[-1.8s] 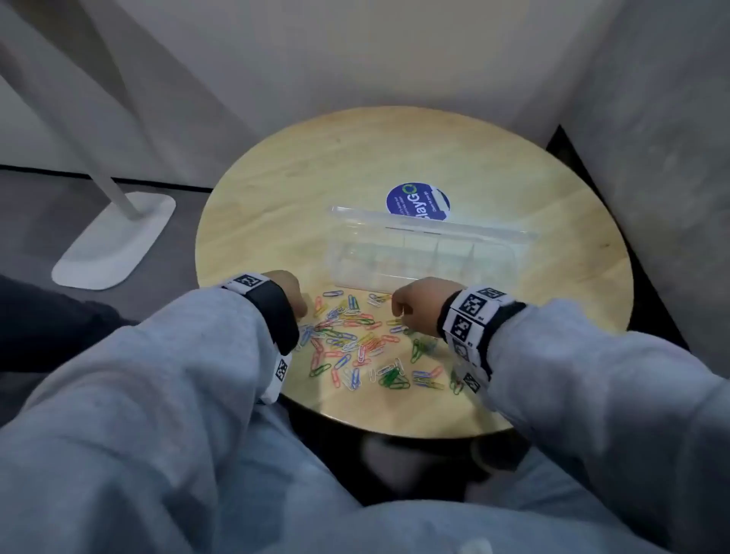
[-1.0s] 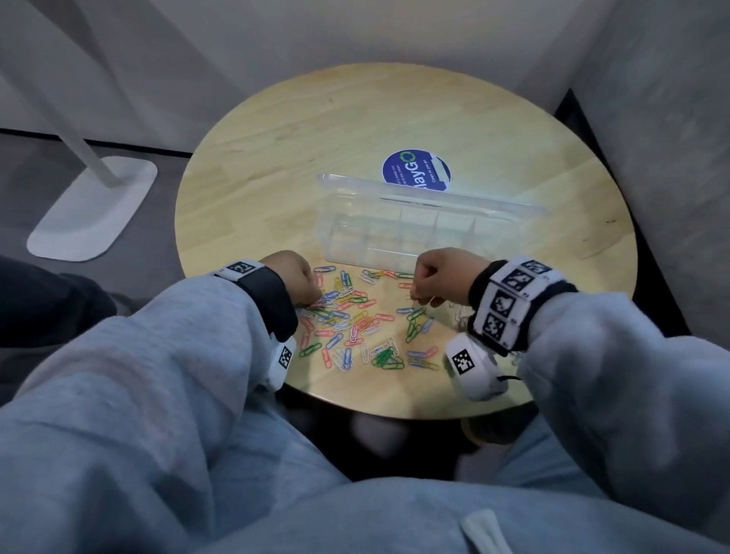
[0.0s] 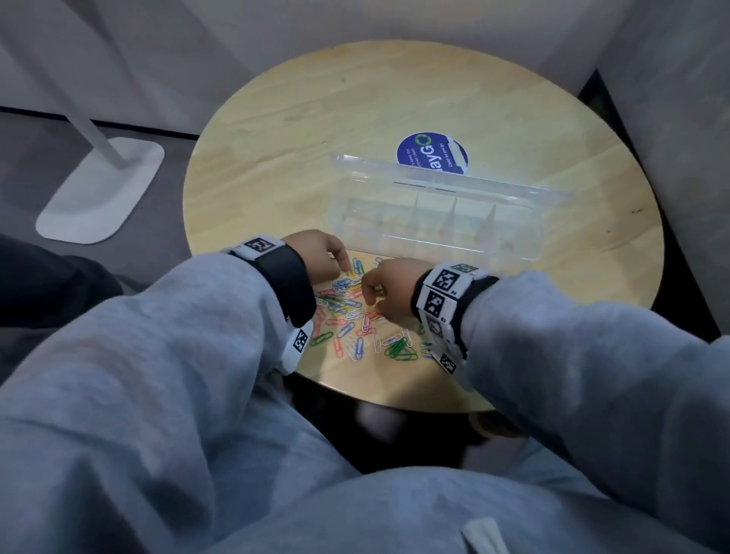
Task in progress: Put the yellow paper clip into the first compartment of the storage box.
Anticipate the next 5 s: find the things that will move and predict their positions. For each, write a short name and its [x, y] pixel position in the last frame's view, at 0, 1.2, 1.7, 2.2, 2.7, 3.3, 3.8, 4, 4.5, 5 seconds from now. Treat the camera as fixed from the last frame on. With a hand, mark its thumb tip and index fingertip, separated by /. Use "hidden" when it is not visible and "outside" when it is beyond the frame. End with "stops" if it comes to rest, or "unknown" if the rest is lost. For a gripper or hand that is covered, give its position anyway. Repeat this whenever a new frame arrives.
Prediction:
yellow paper clips: hidden hidden [325, 265] [325, 269] hidden hidden hidden hidden [303, 220] [350, 217]
yellow paper clips: hidden hidden hidden [433, 278] hidden hidden hidden [397, 297] [378, 219] [357, 221]
left hand: [334, 265]/[350, 267] [346, 283]/[349, 280] [336, 259]/[342, 264] [342, 259]/[347, 261] [357, 284]/[372, 279] [360, 288]/[362, 283] [353, 286]/[349, 288] [345, 270]/[339, 270] [307, 207]/[332, 208] [321, 166]/[347, 172]
right hand: [382, 302]/[369, 302] [393, 298]/[395, 298] [399, 302]/[404, 303] [433, 274]/[422, 268] [413, 277]/[399, 265] [417, 281]/[419, 283] [404, 294]/[410, 297] [408, 301]/[415, 301] [384, 232]/[374, 235] [373, 215]/[361, 194]

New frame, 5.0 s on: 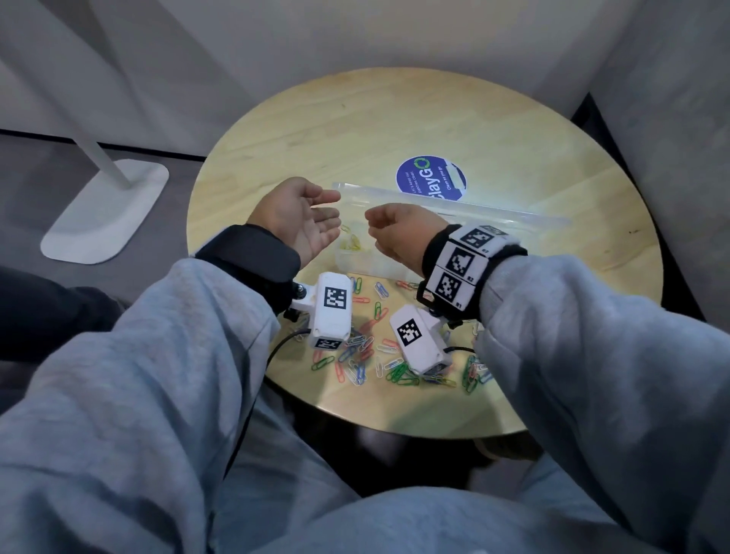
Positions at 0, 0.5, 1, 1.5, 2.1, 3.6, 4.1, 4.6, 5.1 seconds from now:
left hand: [323, 194]/[347, 199] [336, 289]/[339, 289] [322, 304]/[336, 298] [340, 307]/[339, 300] [344, 306]/[339, 308] [336, 293]/[345, 301] [342, 318]/[338, 317] [332, 288]/[329, 280] [345, 307]/[365, 305]
right hand: [373, 240]/[361, 219] [389, 298]/[372, 280] [397, 301]/[387, 291] [398, 307]/[388, 302] [433, 306]/[433, 305] [429, 310]/[424, 309] [431, 314]/[432, 312] [402, 305]/[404, 309] [386, 349]/[383, 343]

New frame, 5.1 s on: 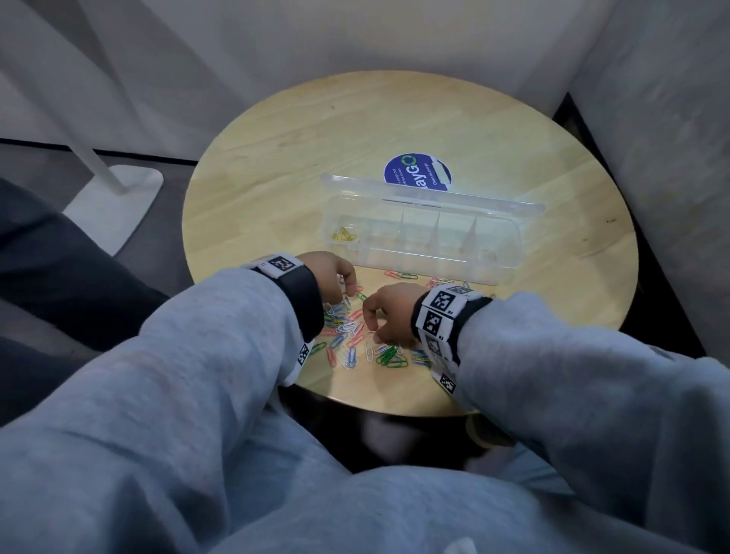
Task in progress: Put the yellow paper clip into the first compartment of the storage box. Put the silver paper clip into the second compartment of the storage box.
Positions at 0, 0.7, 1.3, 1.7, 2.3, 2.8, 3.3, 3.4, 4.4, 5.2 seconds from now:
silver paper clips: hidden hidden [290, 271] [292, 271] [297, 271] [300, 272] [296, 271] [295, 272] [329, 236] [375, 237]
silver paper clips: [415, 300] [426, 298] [393, 301] [372, 303] [372, 294] hidden hidden hidden [405, 247] [382, 238]
left hand: [336, 295]/[355, 293] [343, 303]/[345, 298] [309, 270]/[298, 262] [327, 309]/[320, 302] [326, 304]/[324, 305] [308, 264]/[309, 261] [305, 266]/[316, 267] [305, 266]/[317, 267] [324, 216]/[349, 218] [379, 191]/[397, 190]
right hand: [375, 334]/[372, 328] [410, 293]/[402, 288] [359, 325]/[344, 321] [367, 311]/[364, 320] [384, 297]/[361, 297] [345, 334]/[336, 325] [359, 317]/[353, 324] [365, 313]/[361, 320] [394, 236]/[389, 235] [431, 234]/[420, 223]

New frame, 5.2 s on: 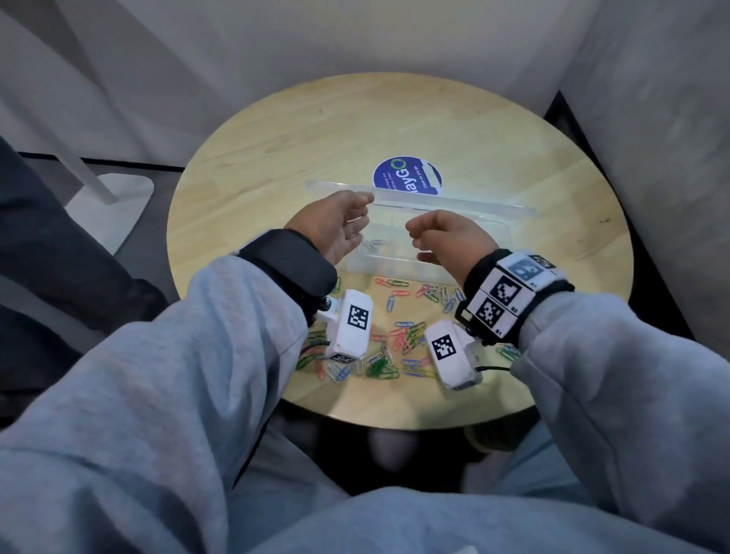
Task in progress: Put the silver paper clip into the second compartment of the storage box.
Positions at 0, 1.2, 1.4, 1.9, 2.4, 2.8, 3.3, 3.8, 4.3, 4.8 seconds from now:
blue paper clips: hidden hidden hidden hidden hidden hidden [294, 264] [266, 267] hidden hidden
left hand: [364, 199]/[383, 198] [319, 287]/[314, 288] [317, 288]/[317, 290] [268, 270]/[285, 272] [283, 330]/[275, 324] [300, 317]/[296, 313] [290, 273]/[276, 268] [269, 245]/[281, 256] [307, 320]/[312, 315] [309, 338]/[303, 331]
right hand: [419, 241]/[407, 231] [406, 322]/[412, 319] [408, 315]/[411, 318] [398, 292]/[386, 305] [356, 325]/[349, 318] [366, 325]/[372, 322] [356, 299]/[349, 304] [338, 294]/[325, 274] [364, 298]/[371, 302] [344, 298]/[353, 288]

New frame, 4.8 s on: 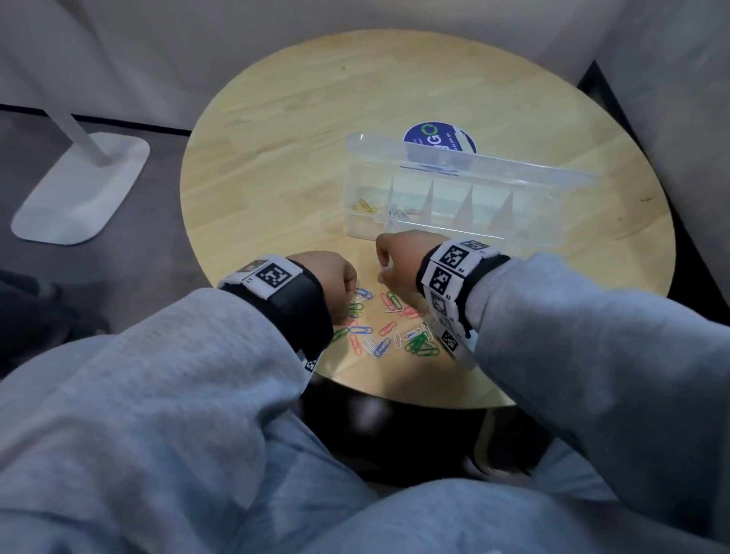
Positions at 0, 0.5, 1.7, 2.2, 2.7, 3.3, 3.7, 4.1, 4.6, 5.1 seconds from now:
blue paper clips: hidden hidden hidden hidden hidden [347, 263] [333, 244] hidden hidden hidden
blue paper clips: hidden hidden hidden [411, 277] [419, 275] [429, 274] [436, 273] hidden hidden hidden
left hand: [342, 310]/[339, 302] [350, 308]/[350, 303] [336, 278]/[335, 281] [335, 285]/[340, 277] [340, 276]/[333, 277] [333, 258]/[359, 266] [329, 232]/[346, 236] [343, 252]/[341, 260] [364, 297]/[357, 292] [361, 265]/[360, 264]
right hand: [378, 270]/[387, 260] [401, 277]/[406, 268] [424, 297]/[422, 297] [402, 274]/[395, 276] [364, 282]/[360, 280] [381, 292]/[388, 285] [430, 264]/[420, 259] [420, 285]/[422, 283] [456, 302]/[455, 292] [445, 302]/[440, 298]

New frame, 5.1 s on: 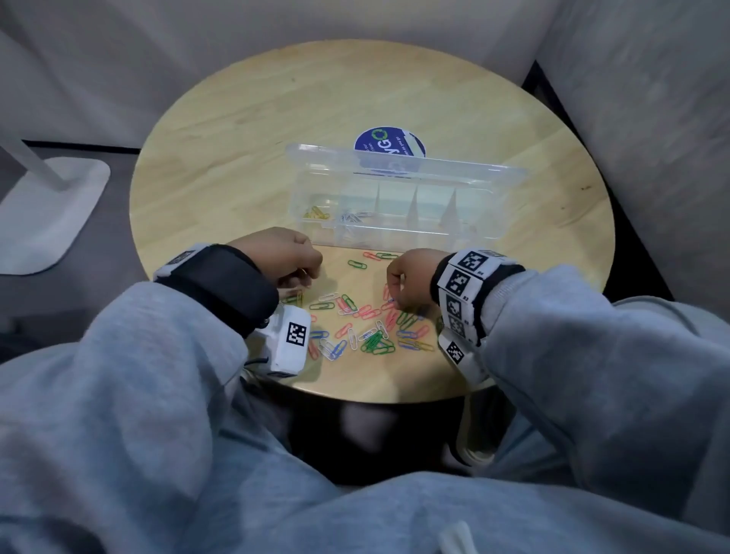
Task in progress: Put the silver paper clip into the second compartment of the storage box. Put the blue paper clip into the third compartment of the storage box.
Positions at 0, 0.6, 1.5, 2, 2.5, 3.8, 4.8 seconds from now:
blue paper clips: hidden hidden hidden hidden [308, 256] [394, 218] [394, 218]
blue paper clips: hidden hidden [339, 349] [365, 311] [404, 197] [403, 217] [403, 217]
left hand: [312, 271]/[308, 269] [315, 315]/[322, 313] [317, 333]/[319, 319] [327, 323]/[323, 317] [331, 237]/[325, 239] [441, 255]/[431, 251] [433, 266]/[430, 268]
right hand: [399, 299]/[394, 296] [416, 289]/[426, 283] [346, 349]/[338, 341] [354, 329]/[358, 322] [406, 206]/[409, 203] [518, 279]/[502, 275] [477, 289]/[478, 288]

